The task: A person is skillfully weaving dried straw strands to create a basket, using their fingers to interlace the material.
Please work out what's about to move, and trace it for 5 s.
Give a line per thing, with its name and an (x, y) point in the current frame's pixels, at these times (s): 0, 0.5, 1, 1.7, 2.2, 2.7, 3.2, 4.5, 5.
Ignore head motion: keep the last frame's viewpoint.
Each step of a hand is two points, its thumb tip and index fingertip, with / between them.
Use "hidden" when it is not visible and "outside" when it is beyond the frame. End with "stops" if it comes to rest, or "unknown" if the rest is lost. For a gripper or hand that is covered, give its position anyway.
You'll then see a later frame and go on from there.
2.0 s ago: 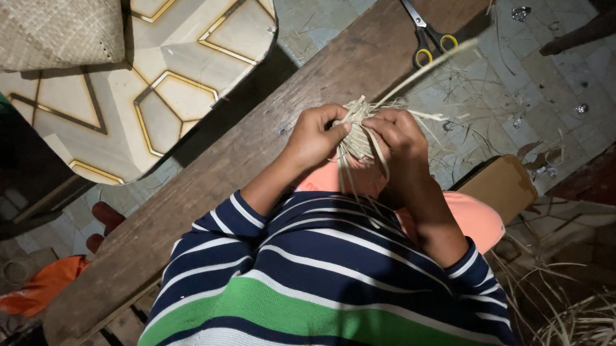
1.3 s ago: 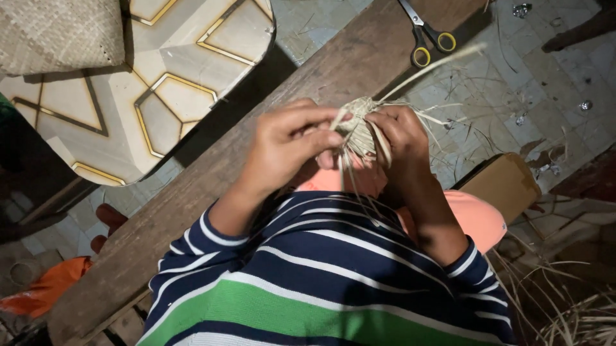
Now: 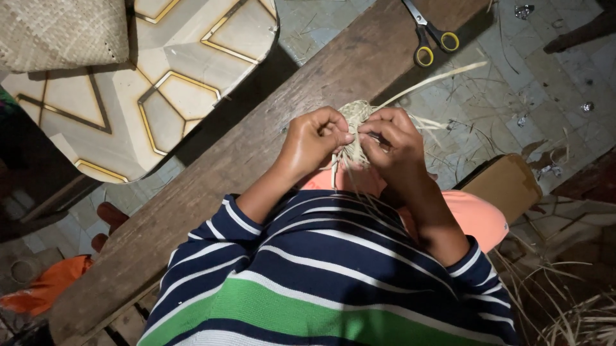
small lilac weaving tool: (377, 139) (381, 140) (383, 140) (363, 131) (360, 136) (359, 138) hidden hidden hidden
left hand: (349, 139)/(346, 128) (353, 147)/(352, 140) (354, 138)/(357, 131) (340, 127)/(336, 123) (338, 130)/(334, 126) (345, 135)/(336, 124) (348, 125)/(349, 123) (344, 132)/(351, 124) (342, 130)/(348, 120)
right hand: (360, 134)/(360, 129) (365, 136)/(361, 131) (367, 137)/(363, 132) (369, 131)/(364, 125) (361, 138)/(360, 130) (361, 139)/(359, 130) (366, 138)/(364, 135) (419, 122)/(426, 119) (447, 139)/(445, 124)

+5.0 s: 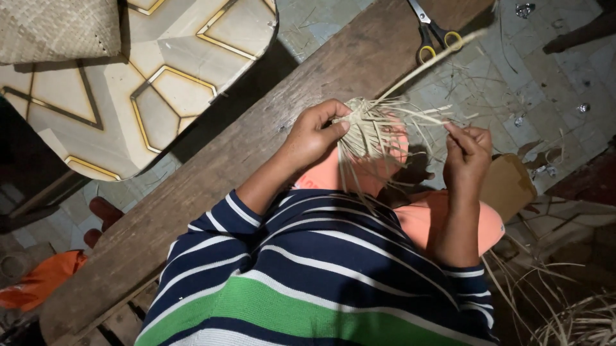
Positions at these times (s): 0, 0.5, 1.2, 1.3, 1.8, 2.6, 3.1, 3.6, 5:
small unfinished woven straw basket: (364, 126) (362, 121) (366, 115) (367, 115) (361, 110) (367, 106) (372, 112) (392, 102) (397, 107)
small lilac weaving tool: hidden hidden hidden hidden (462, 151) hidden hidden hidden (432, 98)
left hand: (348, 127)/(353, 117) (345, 127)/(348, 117) (349, 125)/(352, 114) (348, 123)/(350, 114) (338, 113)/(341, 106) (349, 115)/(343, 126) (357, 124)/(349, 110) (371, 92)/(372, 103) (386, 110)/(385, 97)
right hand: (450, 139)/(449, 124) (439, 142)/(440, 131) (432, 140)/(432, 135) (430, 139)/(429, 134) (481, 133)/(492, 122) (370, 167)/(358, 149) (383, 148)/(383, 143) (397, 147)/(397, 141) (432, 80)/(419, 76)

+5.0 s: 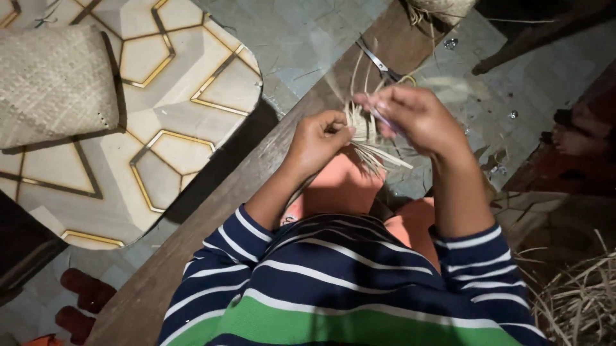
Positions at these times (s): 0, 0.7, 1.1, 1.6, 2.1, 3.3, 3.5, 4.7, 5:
left hand: (351, 133)/(349, 122) (340, 117)/(342, 116) (347, 135)/(344, 110) (350, 136)/(349, 110) (349, 135)/(347, 110) (352, 123)/(347, 112) (346, 121)/(346, 116) (336, 134)/(337, 130) (338, 135)/(338, 131)
right hand: (380, 103)/(369, 102) (362, 136)/(358, 130) (368, 130)/(365, 124) (371, 126)/(363, 125) (368, 118)/(367, 131) (369, 116)/(365, 110) (368, 118)/(368, 109) (359, 128)/(358, 124) (359, 132)/(358, 127)

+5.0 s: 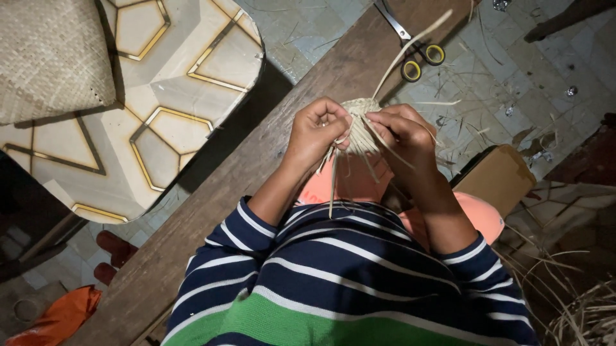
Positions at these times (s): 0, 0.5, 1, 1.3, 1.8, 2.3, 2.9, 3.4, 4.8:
small unfinished woven straw basket: (360, 125) (351, 131) (354, 133) (357, 135) (360, 136) (369, 135) (376, 140) (379, 139) (383, 134)
left hand: (347, 121)/(347, 116) (337, 115)/(336, 109) (345, 136)/(354, 122) (348, 135)/(356, 122) (355, 123)/(356, 120) (355, 130)/(356, 124) (368, 138)/(364, 133) (356, 128)/(359, 125) (366, 133)/(365, 126)
right hand: (369, 120)/(368, 114) (364, 127)/(360, 124) (364, 129)/(359, 121) (365, 136)/(364, 128) (364, 129)/(360, 134) (379, 130)/(367, 134) (382, 142)/(377, 141) (430, 132)/(407, 127) (445, 138)/(418, 122)

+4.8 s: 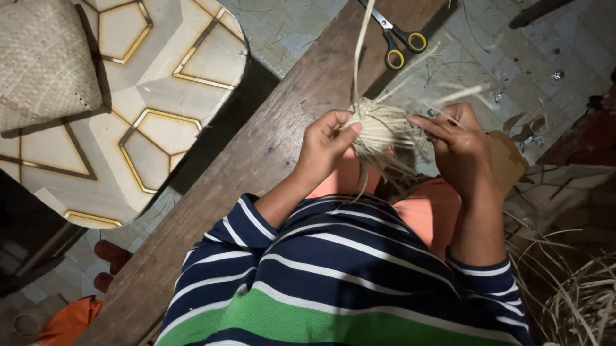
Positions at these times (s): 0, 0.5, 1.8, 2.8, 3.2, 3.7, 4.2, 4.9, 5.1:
small unfinished woven straw basket: (375, 127) (370, 119) (370, 129) (361, 120) stops
left hand: (358, 127)/(357, 120) (351, 124)/(352, 115) (351, 128)/(363, 115) (348, 122)/(341, 102) (347, 120)/(345, 105) (345, 118)/(344, 106) (342, 117)/(339, 107) (350, 121)/(348, 112) (345, 118)/(345, 113)
right hand: (437, 129)/(410, 114) (428, 120)/(427, 136) (378, 121)/(371, 115) (370, 116)/(367, 119) (386, 113)/(378, 107) (381, 117)/(385, 114) (383, 122)/(386, 121) (364, 123)/(373, 125) (369, 127)/(375, 127)

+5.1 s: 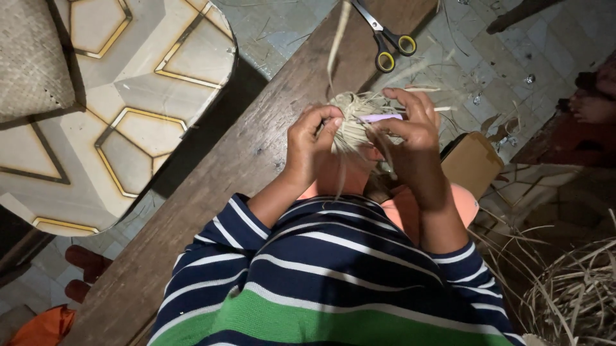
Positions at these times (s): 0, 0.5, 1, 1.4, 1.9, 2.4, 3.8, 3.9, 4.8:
small lilac weaving tool: (381, 117) hidden hidden hidden hidden hidden hidden hidden (359, 127)
left hand: (341, 120)/(340, 115) (341, 116)/(345, 111) (352, 127)/(355, 124) (350, 129)/(349, 90) (338, 108)/(341, 96) (356, 135)/(356, 128) (347, 130)/(345, 123) (343, 129)/(344, 124) (338, 126)/(335, 122)
right hand: (365, 129)/(370, 129) (356, 119)/(354, 111) (364, 116)/(360, 106) (366, 118)/(366, 111) (362, 121)/(361, 114) (365, 118)/(367, 111) (360, 122)/(358, 120) (359, 124)/(357, 121) (358, 128)/(358, 121)

